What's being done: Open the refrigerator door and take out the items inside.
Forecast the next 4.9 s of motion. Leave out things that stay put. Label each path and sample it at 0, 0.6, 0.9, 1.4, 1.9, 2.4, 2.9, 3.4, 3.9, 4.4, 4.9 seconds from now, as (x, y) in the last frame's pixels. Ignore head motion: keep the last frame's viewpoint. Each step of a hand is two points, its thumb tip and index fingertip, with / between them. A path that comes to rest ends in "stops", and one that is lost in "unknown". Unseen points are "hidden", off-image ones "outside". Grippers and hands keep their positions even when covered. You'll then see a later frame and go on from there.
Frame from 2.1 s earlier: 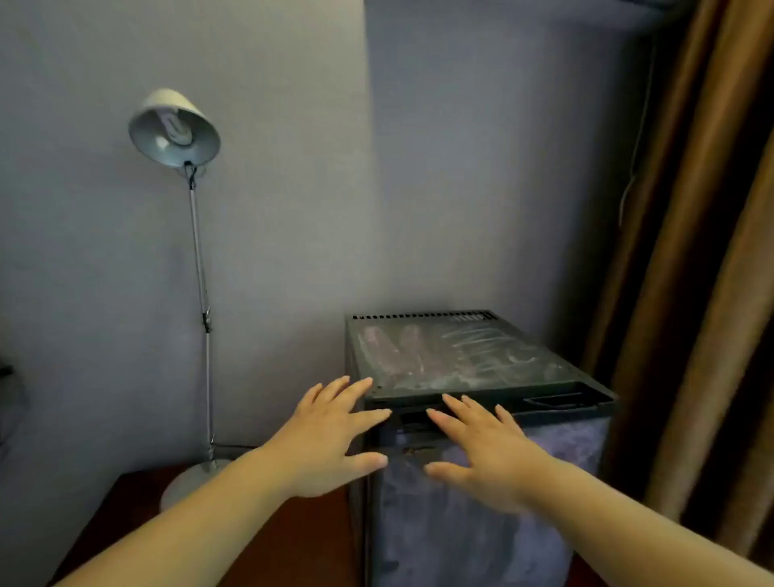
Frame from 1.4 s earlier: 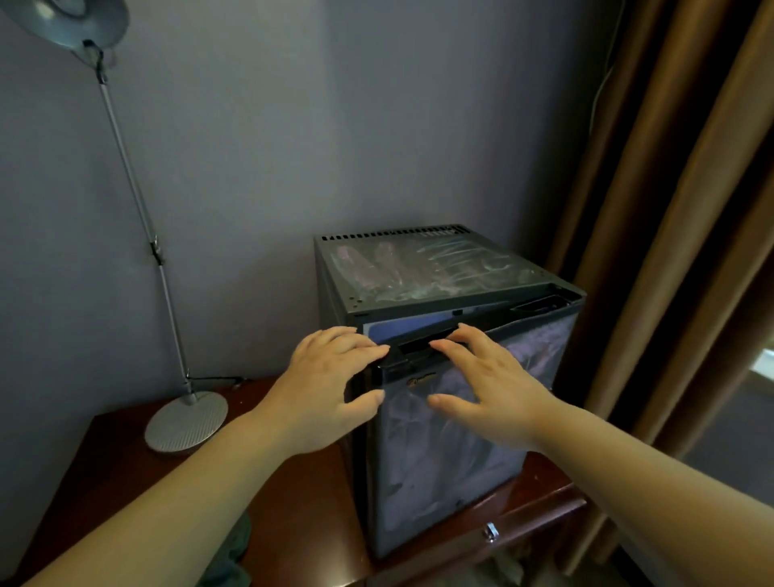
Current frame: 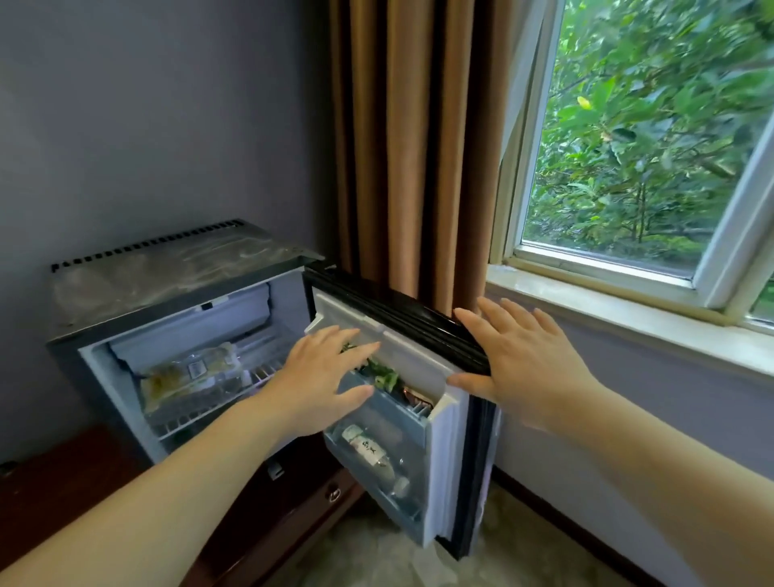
mini fridge door: (402, 405) (400, 389) (401, 374) stops
clear bottle with white cap: (373, 456) (373, 456) (373, 456) (373, 456) (372, 446) (360, 452) (285, 483) outside outside outside outside
left hand: (371, 382)/(379, 335) (333, 369)/(344, 331) (280, 396)/(288, 361) (260, 470)/(269, 431) (328, 465)/(340, 418) (342, 455)/(349, 419) (267, 503)/(264, 452) outside outside outside/(23, 586) (123, 522)/(121, 478)
right hand: (444, 370)/(457, 300) (381, 396)/(390, 349) (334, 461)/(332, 422) (354, 484)/(358, 437) (390, 511)/(383, 454) (373, 487)/(370, 440) (308, 488)/(284, 448) outside/(132, 554) outside/(43, 563) outside/(45, 548) (193, 505)/(216, 474)

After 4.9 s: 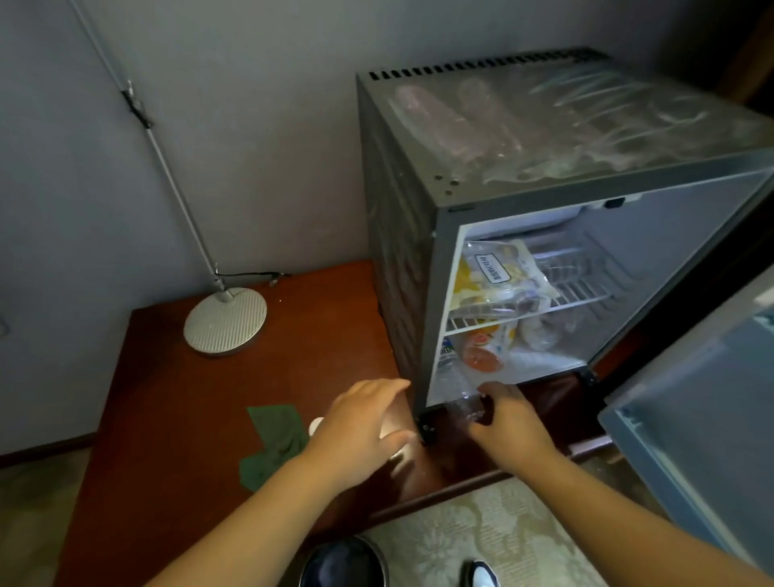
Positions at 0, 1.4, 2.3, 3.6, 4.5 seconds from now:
empty plastic bottle with blue label: (457, 385) (545, 379) (423, 571) hidden hidden
left hand: (415, 427)/(409, 372) (506, 413)/(496, 350) outside/(384, 539) outside/(332, 581) (471, 528)/(463, 435)
right hand: (458, 424)/(476, 396) (591, 393)/(594, 367) (449, 550)/(443, 510) outside/(354, 565) (549, 512)/(556, 440)

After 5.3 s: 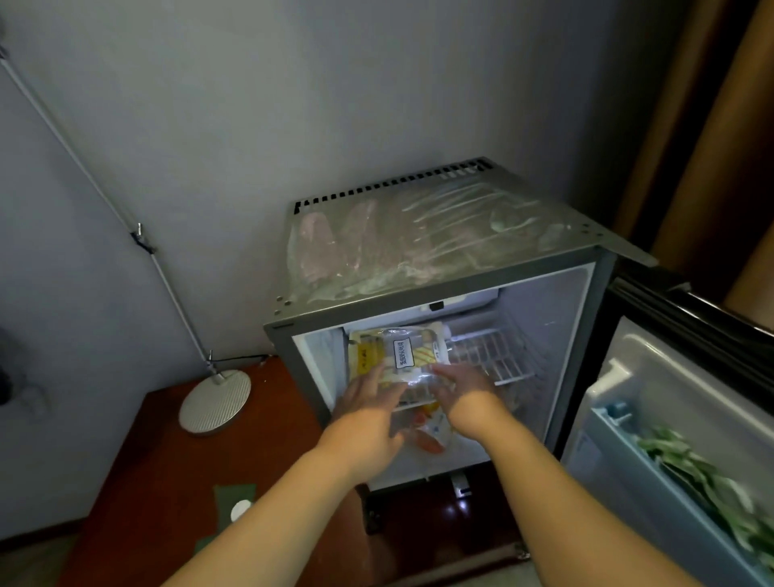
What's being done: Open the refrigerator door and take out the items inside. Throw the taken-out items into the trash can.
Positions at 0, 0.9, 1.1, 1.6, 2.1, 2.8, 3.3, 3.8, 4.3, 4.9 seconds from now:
yellow snack package: (399, 355) (361, 484) (287, 575) outside outside hidden hidden hidden hidden hidden
left hand: (409, 428)/(409, 377) (327, 543)/(339, 491) outside/(260, 585) outside outside outside outside/(226, 572) outside/(337, 529) (643, 547)/(664, 473) (744, 550)/outside
right hand: (429, 383)/(428, 367) (413, 514)/(420, 482) outside/(345, 574) outside outside outside outside/(314, 558) outside/(436, 535) outside outside

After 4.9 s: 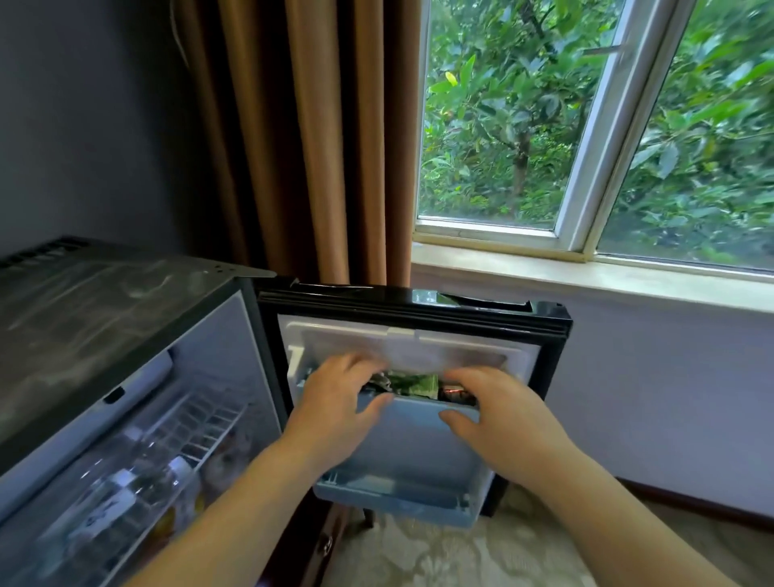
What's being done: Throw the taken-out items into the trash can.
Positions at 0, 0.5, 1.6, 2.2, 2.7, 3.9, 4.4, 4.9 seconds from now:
green and white wrapper scrap: hidden (390, 384) (303, 491) outside outside hidden hidden hidden
green wrapper scrap: (418, 386) (416, 384) (367, 443) outside outside hidden hidden hidden
left hand: (389, 390)/(387, 361) (381, 386)/(386, 382) (288, 485)/(297, 481) outside outside outside outside (351, 390)/(344, 363)
right hand: (442, 404)/(441, 361) (422, 409)/(421, 376) (401, 453)/(375, 430) outside outside outside outside/(258, 543) (400, 396)/(388, 364)

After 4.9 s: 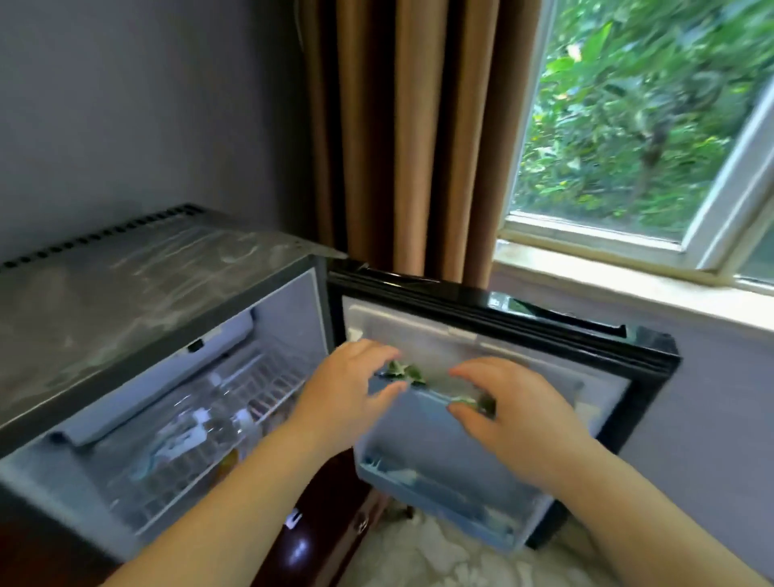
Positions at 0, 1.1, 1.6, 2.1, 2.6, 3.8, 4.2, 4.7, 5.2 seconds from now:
green and white sachet piece: (395, 370) (398, 365) (378, 361) (349, 360) (327, 502) outside outside hidden hidden
small green sachet piece: (414, 375) (414, 375) (398, 372) (407, 361) (392, 481) outside outside hidden hidden
left hand: (401, 383)/(399, 356) (386, 355)/(394, 354) (364, 349)/(372, 350) (330, 349)/(337, 343) (305, 506)/(309, 491) outside outside outside outside
right hand: (450, 402)/(443, 366) (411, 379)/(409, 350) (409, 374)/(404, 379) (428, 367)/(420, 371) (419, 475)/(410, 475) outside outside outside outside

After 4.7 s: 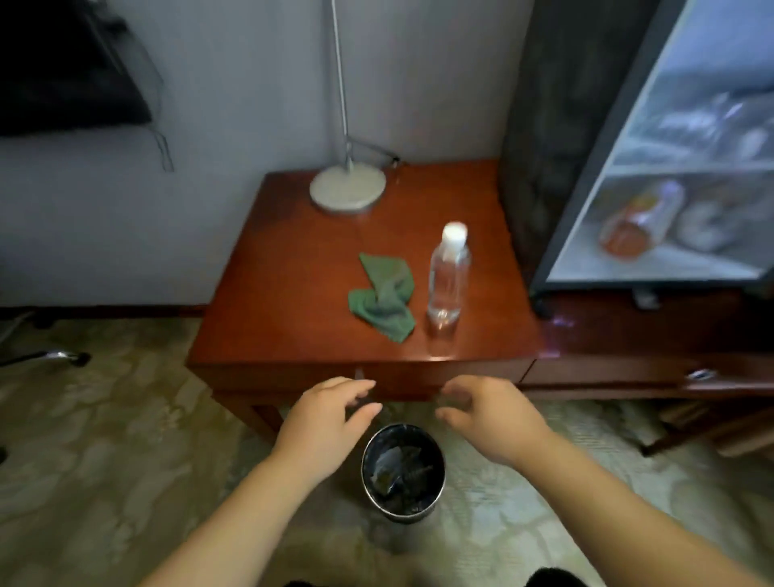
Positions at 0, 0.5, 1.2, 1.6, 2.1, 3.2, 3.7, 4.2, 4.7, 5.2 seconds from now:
left hand: (375, 406)/(373, 382) (494, 197)/(478, 133) outside outside outside outside outside outside outside outside
right hand: (437, 413)/(441, 392) (634, 207)/(617, 156) outside unknown

